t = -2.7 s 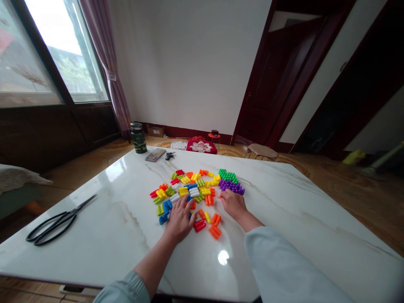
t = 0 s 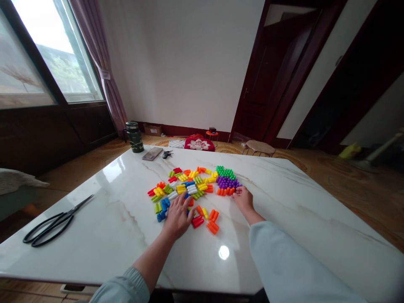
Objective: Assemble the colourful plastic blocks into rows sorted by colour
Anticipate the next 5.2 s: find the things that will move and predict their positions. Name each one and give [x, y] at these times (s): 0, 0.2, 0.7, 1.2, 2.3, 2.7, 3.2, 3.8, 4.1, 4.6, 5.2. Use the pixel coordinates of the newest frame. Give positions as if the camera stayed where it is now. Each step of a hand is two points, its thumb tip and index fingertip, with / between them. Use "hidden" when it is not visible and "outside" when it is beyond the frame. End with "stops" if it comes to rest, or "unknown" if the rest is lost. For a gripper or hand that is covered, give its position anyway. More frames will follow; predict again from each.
orange plastic block: [209, 189] [209, 189] [212, 186] [215, 183] [240, 191] stops
orange plastic block: [213, 215] [213, 215] [213, 215] [213, 215] [213, 215] [213, 215] [213, 214] [211, 200] stops
orange plastic block: [213, 227] [213, 227] [213, 227] [213, 227] [213, 227] [213, 227] [210, 222] [210, 208] stops
orange plastic block: [201, 170] [201, 170] [201, 170] [201, 170] [201, 170] [201, 170] [201, 170] [201, 170] [201, 170] [202, 171] [201, 189]
left hand: [193, 208]/[192, 197] [193, 208]/[192, 197] [193, 208]/[192, 197] [193, 207]/[192, 197] [193, 208]/[192, 197] [193, 208]/[193, 197] [186, 203]/[190, 196] [184, 200]/[188, 195] [196, 174]/[199, 165] [201, 173]/[204, 171] [198, 192]/[207, 187]
right hand: [234, 193]/[234, 189] [225, 189]/[220, 186] [210, 193]/[207, 187] [214, 183]/[214, 182] [243, 193]/[241, 189] [230, 190]/[228, 188] [209, 229]/[205, 206] [218, 213]/[217, 214] [219, 212]/[219, 217] stops

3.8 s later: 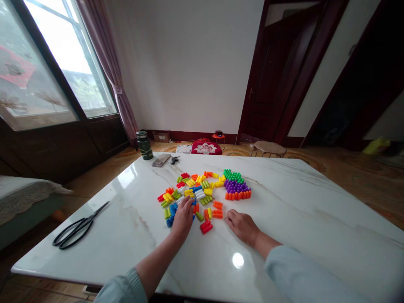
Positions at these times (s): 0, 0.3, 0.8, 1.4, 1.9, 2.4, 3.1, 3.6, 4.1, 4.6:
orange plastic block: [208, 174] [208, 174] [209, 174] [209, 193] [211, 204] [211, 204] hidden hidden hidden hidden
orange plastic block: [194, 178] [194, 178] [194, 178] [194, 178] [196, 176] [196, 170] [222, 193] [236, 200] [231, 199] [230, 198]
left hand: [192, 204]/[196, 199] [203, 179]/[205, 169] [208, 177]/[211, 174] [206, 196]/[214, 191] [191, 180]/[200, 173] [198, 175]/[200, 169] [225, 198]/[224, 188] [228, 214]/[229, 203] stops
right hand: [227, 218]/[226, 219] [227, 217]/[228, 222] [229, 218]/[229, 222] [229, 217]/[229, 222] [228, 217]/[229, 221] [229, 218]/[229, 221] [227, 194]/[226, 194] [241, 201]/[239, 201] [236, 201]/[238, 202] [235, 200]/[237, 204]

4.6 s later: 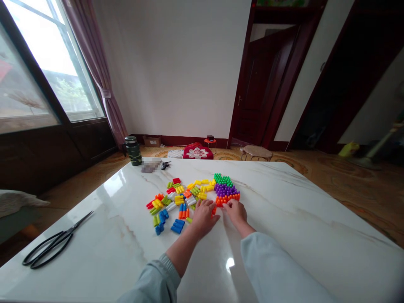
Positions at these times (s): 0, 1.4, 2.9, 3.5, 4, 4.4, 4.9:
orange plastic block: [211, 209] [211, 209] [211, 209] [211, 209] [212, 213] [219, 202] [236, 204]
orange plastic block: hidden [203, 207] [233, 203] [231, 201] [228, 202] stops
left hand: [219, 217]/[218, 207] [200, 218]/[202, 204] stops
right hand: [225, 204]/[226, 208] [205, 211]/[205, 206] [232, 206]/[234, 202] [234, 203]/[233, 202] [215, 216]/[211, 213] [225, 202]/[220, 202] [242, 202]/[237, 200]

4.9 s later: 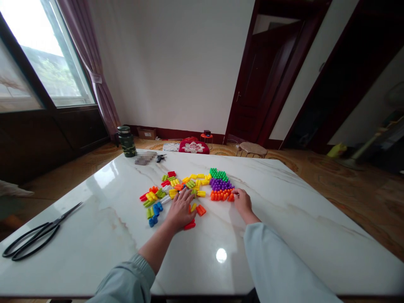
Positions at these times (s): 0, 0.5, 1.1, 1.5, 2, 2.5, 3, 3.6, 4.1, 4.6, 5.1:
orange plastic block: [200, 210] [200, 210] [200, 210] [200, 210] [200, 210] [200, 210] [200, 210] [203, 208] [241, 195] [236, 199] [237, 195]
right hand: [236, 196]/[232, 194] [233, 198]/[231, 194] [234, 197]/[233, 194] [232, 193]/[237, 200] [234, 199]/[233, 198] [234, 198]/[232, 196] [232, 194]/[231, 194] [203, 209]/[201, 205] [242, 196]/[240, 193] [239, 201]/[237, 198] [240, 196]/[237, 192]

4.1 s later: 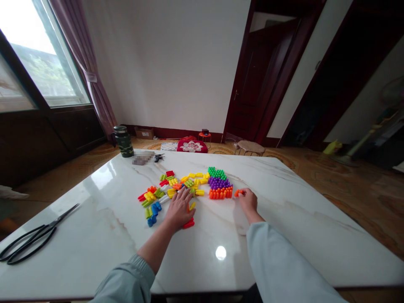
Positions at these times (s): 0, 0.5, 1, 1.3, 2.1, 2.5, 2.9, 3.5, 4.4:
orange plastic block: [177, 186] [177, 186] [177, 186] [177, 186] [177, 186] [180, 190] [183, 192] stops
right hand: [241, 193]/[238, 191] [237, 199]/[235, 196] [238, 194]/[236, 190] [238, 194]/[235, 189] [202, 209]/[197, 204] [201, 211]/[197, 203] [202, 210]/[197, 202] [191, 206]/[188, 196] [187, 196]/[187, 193]

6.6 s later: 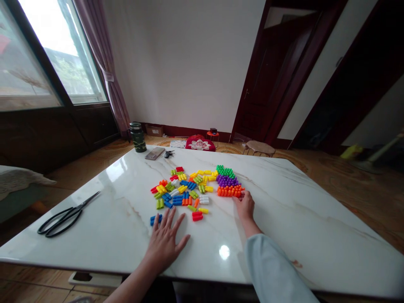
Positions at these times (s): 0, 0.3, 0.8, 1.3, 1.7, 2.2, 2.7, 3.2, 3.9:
orange plastic block: [163, 183] [163, 183] [163, 183] [163, 183] [164, 184] [185, 185] [188, 182] [184, 195] [190, 199]
yellow plastic block: [161, 189] [161, 189] [161, 189] [161, 189] [164, 187] [188, 184] [193, 176] hidden hidden
left hand: [186, 234]/[185, 213] [186, 236]/[185, 214] [186, 219]/[194, 205] [155, 193]/[166, 177] [161, 188]/[168, 182] [187, 189]/[187, 180] [192, 182]/[185, 185] [189, 196]/[186, 197] [191, 201]/[192, 198]
right hand: [235, 196]/[240, 193] [230, 201]/[234, 206] [228, 204]/[229, 205] stops

